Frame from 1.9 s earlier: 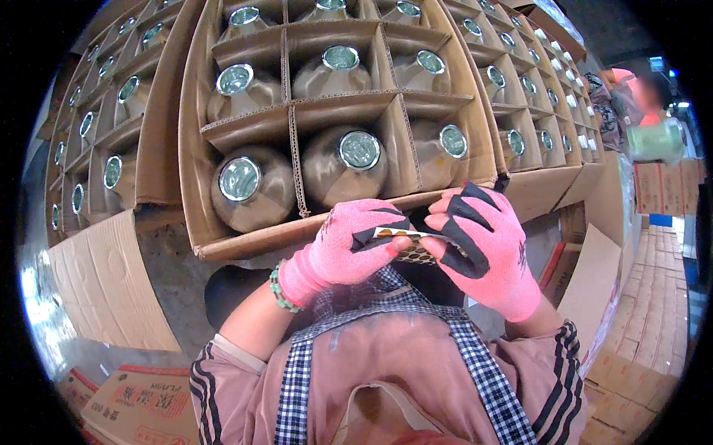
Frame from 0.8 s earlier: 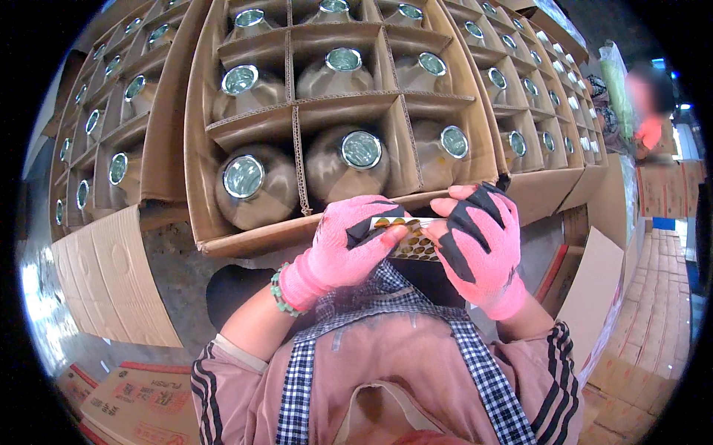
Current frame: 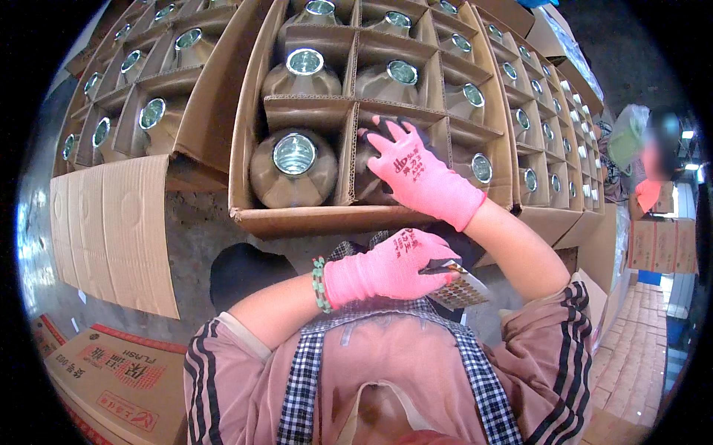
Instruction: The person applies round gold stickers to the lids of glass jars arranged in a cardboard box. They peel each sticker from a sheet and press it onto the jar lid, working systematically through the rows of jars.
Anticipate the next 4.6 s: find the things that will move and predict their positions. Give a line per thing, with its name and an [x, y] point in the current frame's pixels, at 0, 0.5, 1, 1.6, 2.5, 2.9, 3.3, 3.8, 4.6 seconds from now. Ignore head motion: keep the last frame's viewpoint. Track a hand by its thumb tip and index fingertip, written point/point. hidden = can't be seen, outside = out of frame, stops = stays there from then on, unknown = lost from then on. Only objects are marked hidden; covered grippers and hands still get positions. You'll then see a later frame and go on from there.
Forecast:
white sheet of round gold stickers: [459, 288] [443, 236] [439, 237] [461, 238] [458, 248] [445, 223] [433, 223] [435, 205] [447, 197]
left hand: [448, 279]/[453, 260] [434, 229]/[434, 213] [427, 233]/[424, 212] [437, 224]/[434, 206] [445, 231]/[443, 201] [420, 211]/[415, 188] [419, 205]/[421, 185] [422, 208]/[419, 184] [416, 185]/[420, 178]
right hand: [390, 180]/[381, 162] [461, 231]/[464, 212] [460, 240]/[453, 214] [444, 192]/[447, 181] [290, 167]/[276, 137] [452, 203]/[451, 178] [449, 208]/[438, 185] [447, 197]/[453, 180] [425, 136]/[427, 121]

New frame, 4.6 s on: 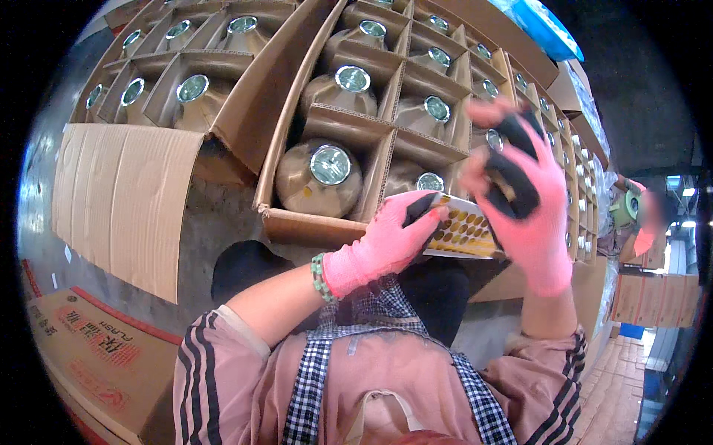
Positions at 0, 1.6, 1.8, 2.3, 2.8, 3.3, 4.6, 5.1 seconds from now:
white sheet of round gold stickers: [465, 230] [446, 226] [444, 213] [441, 213] [462, 220] [471, 234] [484, 233] [475, 255]
left hand: [440, 215]/[443, 209] [427, 210]/[431, 195] [428, 208]/[430, 193] [431, 206]/[432, 196] [439, 212]/[437, 199] [446, 225]/[446, 212] [435, 208]/[433, 183] [424, 219]/[412, 209]
right hand: [465, 173]/[471, 161] [452, 203]/[454, 189] [458, 200]/[459, 185] [456, 208]/[450, 182] [477, 177]/[479, 162] [416, 120]/[413, 112] [521, 247]/[533, 226] [513, 261]/[522, 243]

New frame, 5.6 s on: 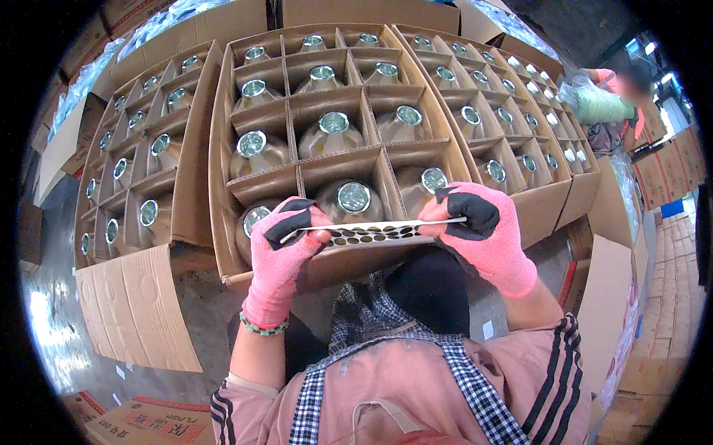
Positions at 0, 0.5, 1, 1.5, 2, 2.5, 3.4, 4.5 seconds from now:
white sheet of round gold stickers: [375, 234] [378, 243] [375, 240] [374, 240] [376, 250] [377, 246] [414, 241] [362, 246]
left hand: [328, 239]/[326, 227] [319, 222]/[319, 210] [319, 222]/[319, 213] [321, 221]/[319, 210] [338, 225]/[337, 218] [338, 223]/[337, 213] [342, 278]/[325, 263] [307, 237]/[300, 233]
right hand: [428, 238]/[430, 219] [434, 220]/[438, 208] [437, 209]/[436, 192] [441, 221]/[438, 200] [406, 130]/[407, 120] [398, 117]/[395, 107] [452, 203]/[451, 186] [423, 57]/[419, 38]

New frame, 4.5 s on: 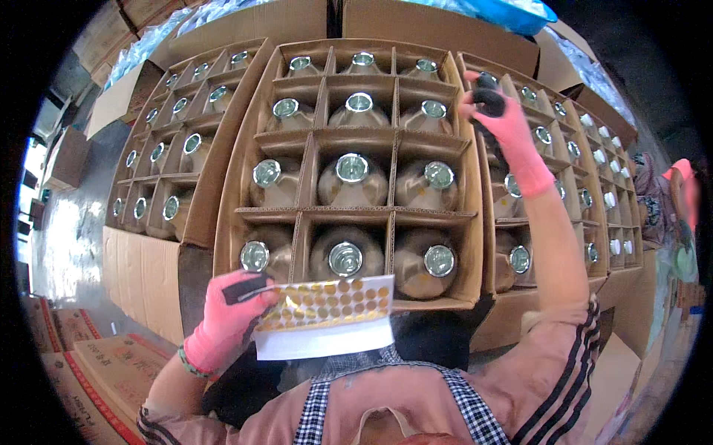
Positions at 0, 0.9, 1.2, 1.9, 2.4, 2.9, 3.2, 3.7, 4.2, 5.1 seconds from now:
white sheet of round gold stickers: [326, 316] [313, 294] [300, 287] [307, 289] [309, 294] [306, 289] [297, 282] [292, 279] [290, 273] [305, 276]
left hand: [277, 295]/[275, 287] [265, 285]/[265, 277] [265, 283]/[266, 277] [265, 281]/[268, 275] [270, 284]/[271, 276] [265, 283]/[268, 276] [267, 279]/[268, 272] [266, 278]/[266, 273] [262, 272]/[264, 266] [271, 278]/[272, 269]
right hand: [462, 113]/[465, 85] [376, 117]/[387, 105] [332, 260]/[332, 244] [343, 191]/[330, 184] [354, 117]/[352, 110] [289, 156]/[298, 143] [318, 256]/[321, 238] [326, 253]/[301, 242] [327, 244]/[302, 234] [283, 124]/[284, 118]

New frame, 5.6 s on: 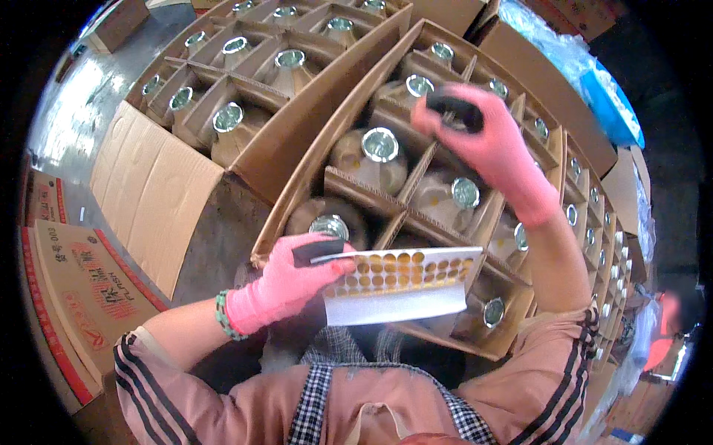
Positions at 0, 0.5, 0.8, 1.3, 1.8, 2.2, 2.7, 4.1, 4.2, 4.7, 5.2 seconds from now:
white sheet of round gold stickers: [399, 285] [397, 277] [396, 281] [393, 290] [400, 283] [402, 282] [399, 282] [390, 285] [390, 284] [384, 281] [401, 277]
left hand: [351, 268]/[349, 257] [351, 264]/[354, 254] [346, 263]/[352, 249] [345, 262]/[348, 251] [340, 259]/[341, 250] [341, 261]/[342, 253] [339, 264]/[340, 261] [352, 261]/[354, 247] [352, 260]/[354, 247] stops
right hand: [420, 128]/[430, 121] [441, 260]/[445, 251] [442, 265]/[440, 251] [445, 278]/[433, 259] [491, 217]/[493, 199] [541, 125]/[550, 122] [533, 126]/[532, 119] [437, 271]/[419, 248] [437, 268]/[420, 244] [436, 273]/[423, 251] [505, 101]/[503, 94]

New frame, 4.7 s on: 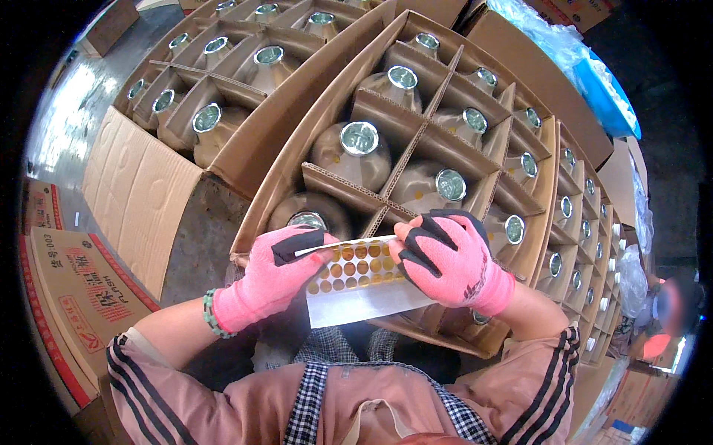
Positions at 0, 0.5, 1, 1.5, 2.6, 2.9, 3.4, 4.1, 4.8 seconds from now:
white sheet of round gold stickers: [361, 279] [380, 275] [383, 286] [384, 278] [365, 277] [364, 276] [385, 272] [378, 289] [351, 250]
left hand: [327, 257]/[331, 247] [325, 254]/[329, 247] [331, 272]/[335, 262] [334, 261]/[338, 251] [332, 252]/[337, 243] [331, 251]/[337, 242] [332, 252]/[338, 244] [337, 284]/[346, 267] [310, 231]/[308, 217]
right hand: [415, 269]/[399, 248] [485, 88]/[482, 81] [475, 80]/[475, 72] [473, 66]/[477, 59] [408, 254]/[393, 237] [409, 257]/[393, 235] [436, 40]/[439, 31] [422, 41]/[418, 33] [452, 234]/[461, 190]

